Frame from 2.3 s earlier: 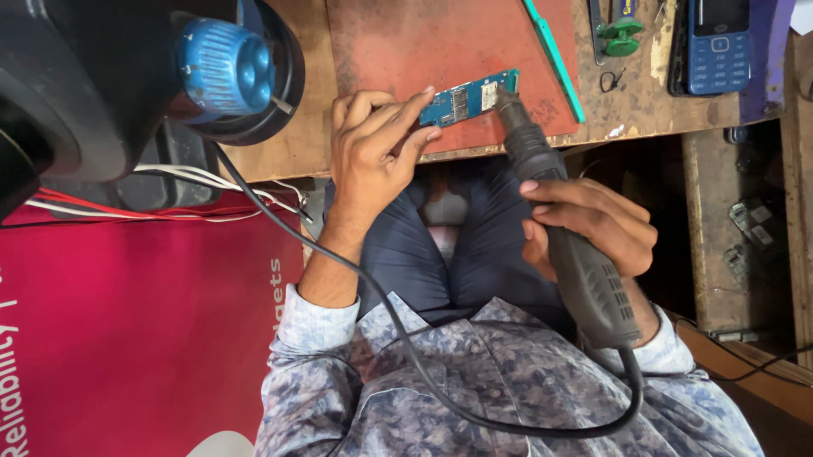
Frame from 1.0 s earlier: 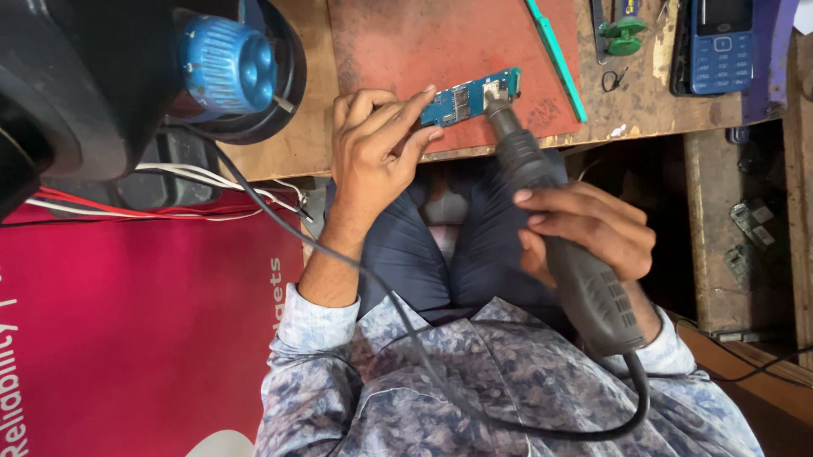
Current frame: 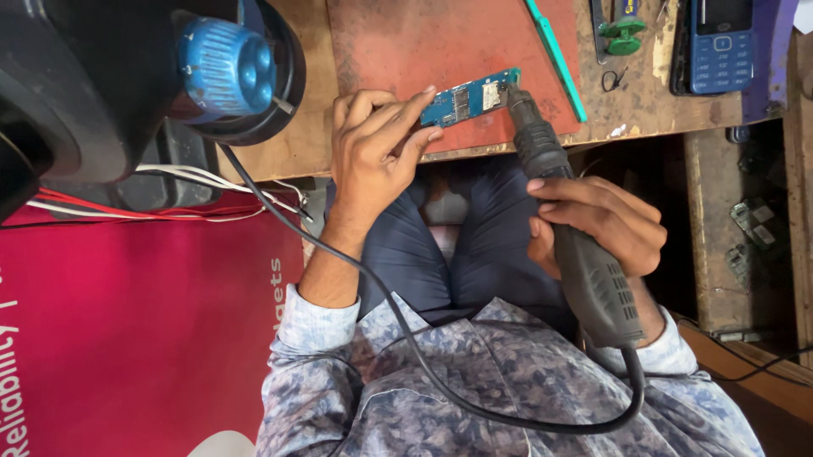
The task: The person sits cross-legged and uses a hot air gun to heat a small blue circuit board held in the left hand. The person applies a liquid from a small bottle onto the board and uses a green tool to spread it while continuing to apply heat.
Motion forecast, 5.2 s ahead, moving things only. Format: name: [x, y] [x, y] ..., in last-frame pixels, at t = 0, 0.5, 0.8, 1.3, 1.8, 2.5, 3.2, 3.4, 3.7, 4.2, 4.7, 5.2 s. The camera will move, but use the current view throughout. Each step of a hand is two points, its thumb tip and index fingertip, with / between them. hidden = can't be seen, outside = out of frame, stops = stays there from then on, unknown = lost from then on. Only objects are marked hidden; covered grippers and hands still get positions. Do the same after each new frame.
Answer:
black hot air gun: [575, 232] [581, 238] [583, 236] [604, 240] [628, 240] [627, 237] [626, 237] [594, 249] [570, 244] [570, 231] [580, 226] [575, 237]
left hand: [442, 134]/[431, 88] [441, 133]/[431, 87] [442, 134]/[432, 88] [439, 129]/[422, 88] [498, 175]/[488, 101] [498, 170]/[486, 95] [445, 141]/[417, 80] [440, 143]/[420, 81] [441, 144]/[433, 89] [440, 143]/[440, 92] stops
right hand: [528, 212]/[550, 204] [531, 214]/[552, 207] [535, 210]/[556, 209] [565, 219]/[596, 219] [594, 235]/[633, 224] [592, 233]/[630, 221] [580, 225]/[621, 220] [550, 224]/[573, 222] [521, 228]/[543, 219] [525, 217]/[550, 206] [535, 209]/[558, 203] [527, 218]/[549, 212]

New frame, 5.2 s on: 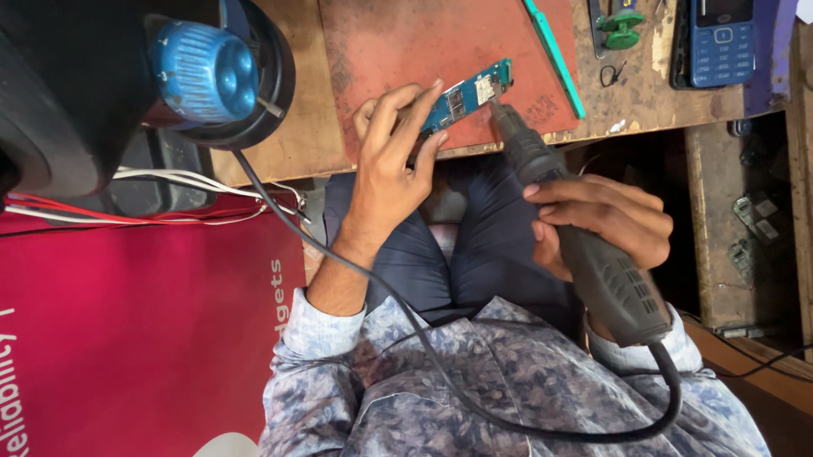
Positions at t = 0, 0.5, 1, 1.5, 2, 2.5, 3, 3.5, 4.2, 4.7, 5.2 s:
black hot air gun: [579, 230] [574, 231] [581, 224] [582, 218] [581, 218] [580, 219] [581, 218] [582, 220] [622, 230] [632, 226] [637, 227]
left hand: [442, 137]/[437, 88] [442, 137]/[440, 89] [441, 138]/[439, 89] [441, 136]/[442, 91] [441, 137]/[442, 92] [440, 137]/[443, 93] [441, 138]/[444, 94] [441, 138]/[444, 94] [474, 148]/[464, 78] [509, 160]/[505, 76] [428, 152]/[413, 155]
right hand: [529, 212]/[552, 205] [528, 214]/[544, 207] [530, 205]/[553, 198] [536, 200]/[556, 193] [534, 198]/[554, 194] [533, 199]/[553, 195] [532, 199]/[554, 195] [534, 200]/[554, 195] [575, 224]/[614, 220] [589, 222]/[627, 213] [593, 222]/[633, 213]

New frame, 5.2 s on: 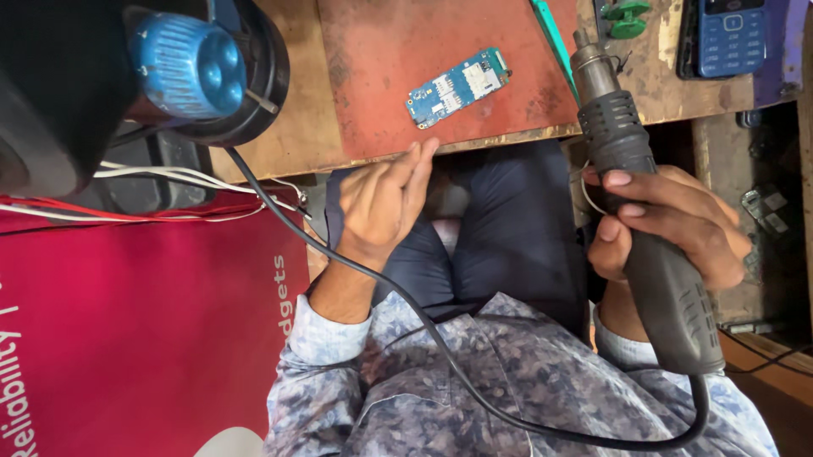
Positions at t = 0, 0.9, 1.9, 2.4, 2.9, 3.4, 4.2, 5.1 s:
black hot air gun: [644, 221] [640, 226] [580, 212] [571, 212] [573, 211] [579, 211] [578, 216] [460, 189]
left hand: [430, 146]/[414, 150] [415, 140]/[415, 119] [415, 95]/[419, 76] [438, 111]/[423, 82] [446, 121]/[428, 76] [448, 116]/[428, 70] [448, 114]/[424, 64] [477, 162]/[449, 104]
right hand: [598, 216]/[640, 206] [594, 217]/[634, 210] [535, 200]/[556, 193] [524, 202]/[545, 194] [526, 199]/[548, 191] [531, 195]/[554, 187] [532, 195]/[554, 189] [473, 250]/[477, 145]

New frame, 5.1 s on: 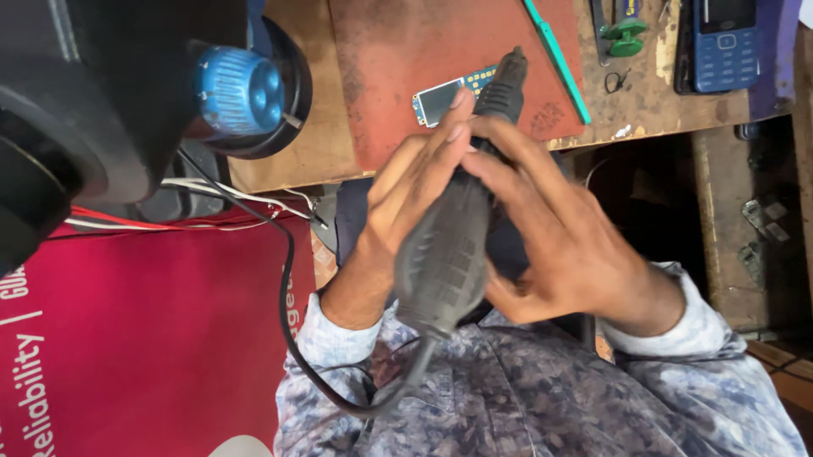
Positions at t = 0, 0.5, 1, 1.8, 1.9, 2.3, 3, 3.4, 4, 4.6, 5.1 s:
black hot air gun: [467, 198] [400, 230] [395, 233] [399, 229] [400, 228] [399, 235] [397, 238] [395, 232] [396, 233] [397, 218] [406, 226]
white bottle with red cap: hidden hidden [634, 25] [608, 66] [625, 25] hidden hidden hidden hidden hidden hidden
green toothbrush: [554, 48] [554, 48] [554, 48] [554, 48] [554, 48] [554, 48] [526, 72] [509, 86] [502, 102] [525, 93] [502, 107]
left hand: [484, 171]/[456, 118] [446, 206]/[390, 174] [437, 214]/[373, 189] [438, 209]/[377, 184] [439, 210]/[378, 186] [439, 219]/[377, 193] [434, 218]/[370, 199] [431, 214]/[371, 194] [435, 215]/[373, 194] [434, 212]/[374, 191] [440, 208]/[383, 184]

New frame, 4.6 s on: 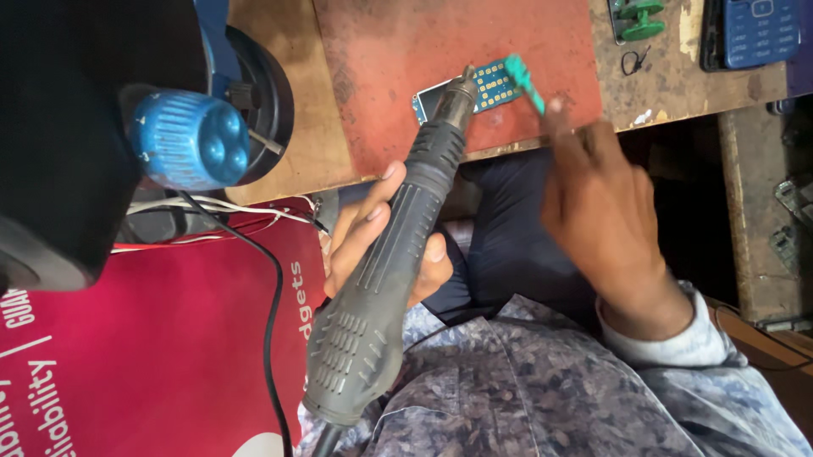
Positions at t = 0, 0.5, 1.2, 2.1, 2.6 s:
small blue circuit board: [467, 93] [467, 93] [467, 93] [477, 87] [483, 78]
black hot air gun: [399, 234] [408, 241] [410, 263] [428, 183] [466, 156]
green toothbrush: [539, 103] [511, 115] [526, 124] [523, 125] hidden
left hand: [438, 225]/[373, 206] [444, 219]/[383, 199] [456, 224]/[397, 201] [494, 172]/[438, 122] [510, 127]/[488, 70]
right hand: [555, 165]/[544, 108] [539, 172]/[527, 115] [547, 185]/[539, 127] [544, 181]/[536, 124] unknown

